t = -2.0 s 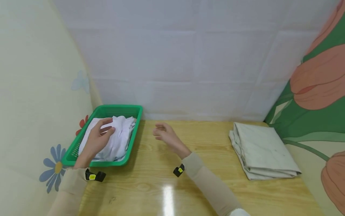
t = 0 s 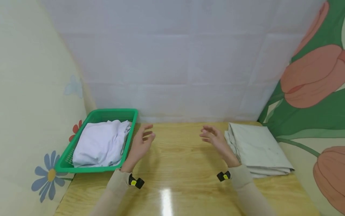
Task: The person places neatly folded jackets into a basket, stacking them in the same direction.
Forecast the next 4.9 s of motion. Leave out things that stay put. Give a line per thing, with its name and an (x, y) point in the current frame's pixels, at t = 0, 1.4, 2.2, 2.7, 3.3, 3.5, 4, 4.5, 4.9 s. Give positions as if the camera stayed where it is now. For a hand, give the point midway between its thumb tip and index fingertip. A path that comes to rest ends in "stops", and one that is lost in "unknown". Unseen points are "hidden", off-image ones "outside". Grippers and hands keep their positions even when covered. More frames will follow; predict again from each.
left hand: (148, 129) (185, 126) (207, 130) (219, 135) (226, 140) (229, 142) (234, 144) stops
right hand: (197, 128) (234, 125) (250, 126) (259, 130) (266, 137) (267, 139) (265, 140) (264, 143) (264, 143)

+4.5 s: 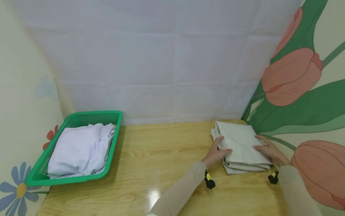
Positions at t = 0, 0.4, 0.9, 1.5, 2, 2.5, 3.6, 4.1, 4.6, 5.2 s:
folded beige jacket: (241, 147) (241, 147) (239, 146) (235, 143) (230, 139) (222, 137) (201, 135) (190, 136) (178, 136) (167, 137)
left hand: (222, 142) (223, 143) (221, 142) (216, 139) (210, 136) (201, 134) (175, 131) (166, 131) (152, 130) (140, 132)
right hand: (249, 140) (249, 140) (247, 139) (244, 136) (240, 132) (232, 130) (214, 130) (204, 131) (192, 132) (183, 133)

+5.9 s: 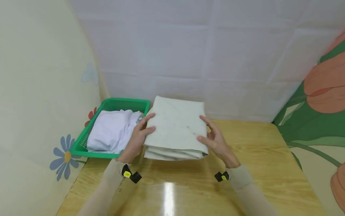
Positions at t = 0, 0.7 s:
folded beige jacket: (176, 128) (161, 122)
left hand: (149, 119) (133, 114)
right hand: (193, 127) (176, 122)

